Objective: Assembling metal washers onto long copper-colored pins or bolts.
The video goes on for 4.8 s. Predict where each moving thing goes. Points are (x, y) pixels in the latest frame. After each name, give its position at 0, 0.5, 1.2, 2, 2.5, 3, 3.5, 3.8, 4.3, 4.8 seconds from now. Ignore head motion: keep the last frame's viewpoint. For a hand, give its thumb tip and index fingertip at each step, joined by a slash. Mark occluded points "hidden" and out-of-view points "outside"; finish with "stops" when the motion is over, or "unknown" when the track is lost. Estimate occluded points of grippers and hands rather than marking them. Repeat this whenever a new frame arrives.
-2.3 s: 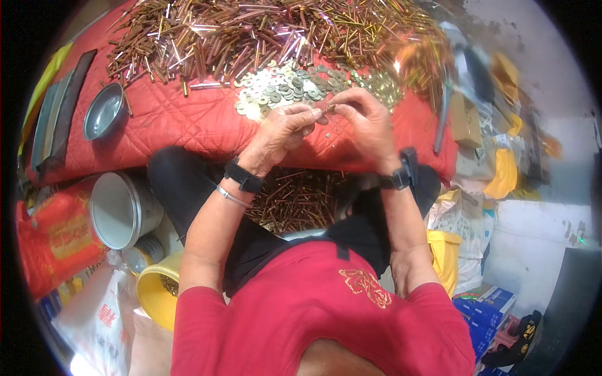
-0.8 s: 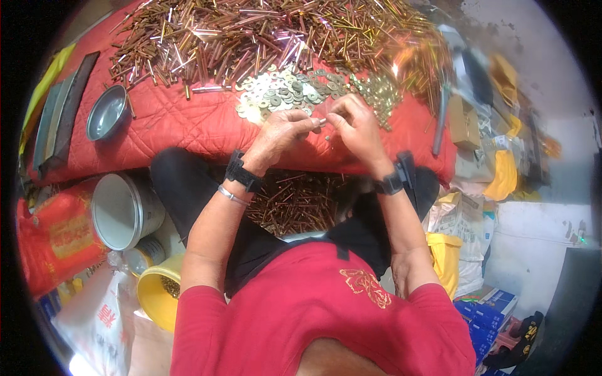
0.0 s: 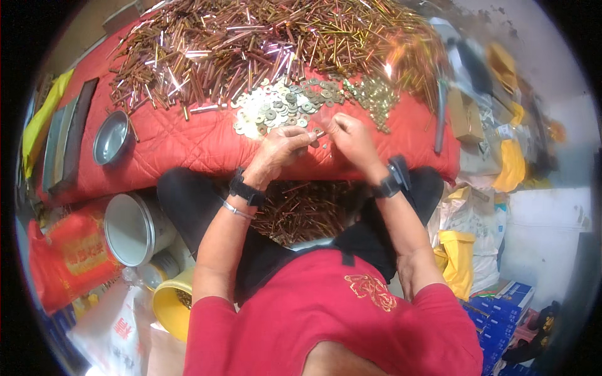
bunch of copper-colored tubes: hidden hidden hidden (254, 106) (291, 113) (264, 112) (262, 113) (260, 116) stops
copper-colored tube pin: hidden hidden hidden hidden hidden (277, 109) (279, 112) (276, 114) (283, 116) (291, 121)
thin brass pin: hidden hidden hidden hidden (333, 121) (325, 129) (327, 127) (324, 128) (318, 129) (311, 130)
left hand: (313, 135)/(314, 145) (310, 134)/(311, 145) (295, 70)/(277, 59) (252, 88)/(260, 93) (301, 114)/(302, 118) (282, 107)/(279, 114) (281, 108)/(281, 110) (277, 113)/(280, 111) (282, 114)/(282, 113) (279, 112)/(277, 115)
right hand: (321, 127)/(330, 130) (319, 127)/(328, 131) (333, 61)/(336, 53) (340, 97)/(336, 90) (345, 125)/(343, 114) (331, 131)/(333, 128) (336, 126)/(335, 127) (341, 128)/(345, 127) (325, 117)/(327, 117) (317, 133)/(311, 123)

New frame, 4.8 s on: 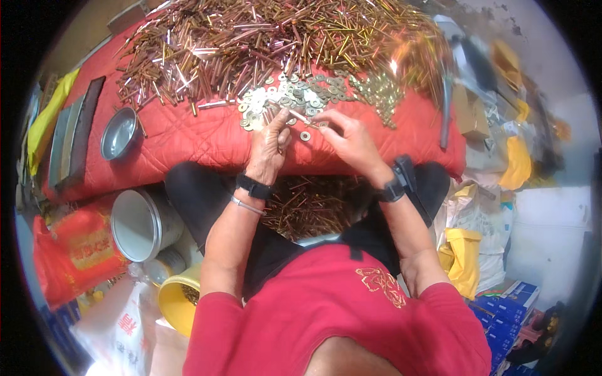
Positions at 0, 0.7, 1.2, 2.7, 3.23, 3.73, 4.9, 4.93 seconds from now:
bunch of copper-colored tubes: (270, 115) (275, 121) (277, 118) (304, 133) (300, 129) (297, 129) stops
copper-colored tube pin: (298, 117) (289, 118) (296, 109) (331, 138) (328, 131) (326, 132) stops
small brass cap: hidden hidden (355, 95) (341, 135) (335, 128) (333, 128) stops
left hand: (286, 108)/(284, 111) (286, 114)/(292, 116) (289, 112)/(295, 118) (322, 140)/(312, 149) (319, 132)/(318, 143) (319, 131)/(319, 140) (317, 132)/(316, 144) (317, 132)/(316, 144)
right hand: (324, 128)/(317, 118) (335, 97)/(333, 92) (355, 99)/(358, 94) (339, 122)/(343, 139) (337, 119)/(331, 105) (334, 118)/(328, 100) (330, 117)/(323, 107) (329, 118)/(322, 108)

